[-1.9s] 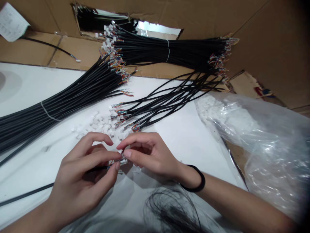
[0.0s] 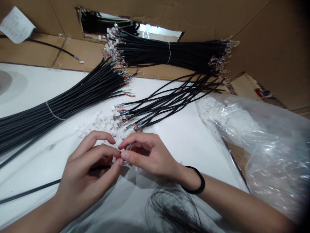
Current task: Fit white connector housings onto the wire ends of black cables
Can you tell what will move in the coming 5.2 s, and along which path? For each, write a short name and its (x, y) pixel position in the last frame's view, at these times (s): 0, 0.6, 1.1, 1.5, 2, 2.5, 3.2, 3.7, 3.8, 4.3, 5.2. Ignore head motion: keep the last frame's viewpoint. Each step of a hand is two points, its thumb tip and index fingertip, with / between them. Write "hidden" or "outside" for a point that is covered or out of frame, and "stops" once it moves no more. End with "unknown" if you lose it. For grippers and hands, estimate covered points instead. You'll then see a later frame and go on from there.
right hand: (118, 157)/(118, 150) (119, 155)/(119, 151) (123, 150)/(121, 151) (124, 151)/(121, 150) (122, 153)/(120, 153) (122, 152)/(120, 152) stops

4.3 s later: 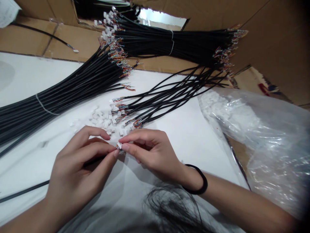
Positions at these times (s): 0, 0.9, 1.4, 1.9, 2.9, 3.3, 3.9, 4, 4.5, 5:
black cable with colored wire ends: (45, 183) (45, 183) (44, 185) (39, 186) (41, 182) stops
white connector housing: (120, 146) (121, 145) (119, 145) (120, 149) (117, 153) (118, 152) (119, 148) (119, 149) (119, 148) (118, 151)
left hand: (115, 151)/(118, 153) (116, 160)/(122, 158) (116, 157)/(123, 161) (114, 154)/(114, 157) (111, 159)/(107, 171) (111, 158)/(113, 163) (114, 158)/(117, 164) (114, 157)/(116, 163) (114, 156)/(120, 156) (113, 157)/(113, 166)
right hand: (121, 146)/(117, 145) (120, 148)/(118, 146) (120, 149)/(117, 144) (119, 150)/(118, 150) (118, 153)/(117, 153) (119, 151)/(115, 150) (117, 151)/(118, 147) (117, 151)/(119, 147) (118, 150)/(120, 146) (117, 155)/(117, 150)

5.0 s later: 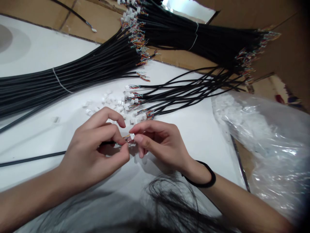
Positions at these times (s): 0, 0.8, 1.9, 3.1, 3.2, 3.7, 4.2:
black cable with colored wire ends: (57, 153) (56, 154) (56, 153) (53, 157) (52, 158) (53, 162) (61, 161)
left hand: (125, 141)/(124, 149) (127, 139)/(123, 150) (127, 140)/(124, 150) (127, 146)/(134, 144) (127, 146)/(135, 144) (127, 142)/(132, 146) (128, 143)/(135, 145)
right hand: (131, 139)/(130, 135) (130, 140)/(126, 137) (130, 139)/(124, 137) (129, 135)/(131, 141) (130, 136)/(133, 143) (132, 138)/(141, 148) (131, 136)/(141, 146)

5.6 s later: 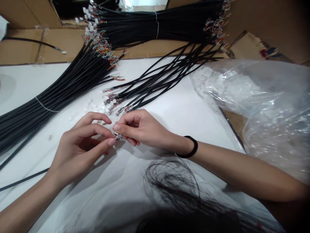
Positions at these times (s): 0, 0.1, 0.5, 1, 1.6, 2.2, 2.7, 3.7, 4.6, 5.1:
black cable with colored wire ends: (44, 172) (43, 172) (46, 173) (46, 175) (48, 173) (51, 172) (49, 173) (39, 175) (32, 179) (33, 176)
left hand: (114, 139)/(116, 142) (115, 138)/(115, 141) (113, 139)/(112, 144) (112, 137)/(111, 147) (112, 135)/(113, 144) (113, 135)/(113, 139) (112, 134)/(113, 137) (107, 145)/(112, 133) (108, 137)/(110, 134) (106, 146)/(110, 137)

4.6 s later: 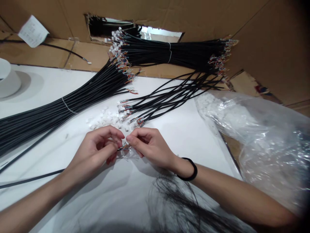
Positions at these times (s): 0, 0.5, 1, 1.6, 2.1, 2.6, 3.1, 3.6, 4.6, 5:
black cable with colored wire ends: (57, 172) (60, 169) (60, 167) (60, 166) (59, 167) (60, 167) (66, 166) (67, 163) (72, 161) (70, 162)
white connector housing: (127, 141) (127, 142) (132, 146) (129, 143) (129, 143) (129, 143) (129, 141) (129, 141) (130, 145) (130, 144)
left hand: (121, 143)/(123, 141) (119, 151)/(126, 144) (116, 144)/(120, 138) (118, 142)/(120, 136) (117, 140)/(119, 137) (124, 138)/(122, 139) (124, 142)/(123, 142) (123, 140)/(126, 147) (124, 151)/(128, 155) (123, 148)/(125, 153)
right hand: (122, 140)/(130, 147) (121, 142)/(130, 149) (128, 151)/(134, 145) (128, 146)/(130, 146) (127, 143)/(129, 144) (128, 143)/(129, 143) (125, 145)/(130, 140) (127, 141)/(129, 145) (123, 138)/(135, 159) (126, 141)/(135, 154)

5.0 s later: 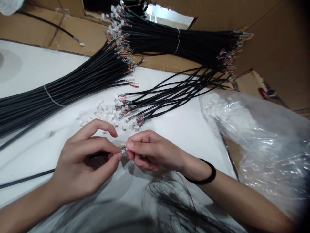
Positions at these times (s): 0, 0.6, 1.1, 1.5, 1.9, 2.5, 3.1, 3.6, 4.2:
black cable with colored wire ends: (48, 172) (51, 170) (52, 170) (52, 170) (51, 169) (53, 168) (55, 167) (57, 166) (44, 175)
left hand: (119, 152)/(120, 157) (119, 151)/(121, 158) (118, 151)/(120, 155) (117, 150)/(120, 156) (117, 150)/(119, 153) (117, 149)/(120, 152) (118, 148)/(122, 154) (118, 150)/(122, 155) (117, 154)/(124, 147)
right hand: (122, 145)/(133, 159) (122, 148)/(130, 160) (121, 151)/(131, 161) (123, 150)/(132, 161) (124, 146)/(132, 160) (125, 142)/(133, 158) (123, 147)/(132, 158) (120, 153)/(131, 162) (123, 153)/(133, 161)

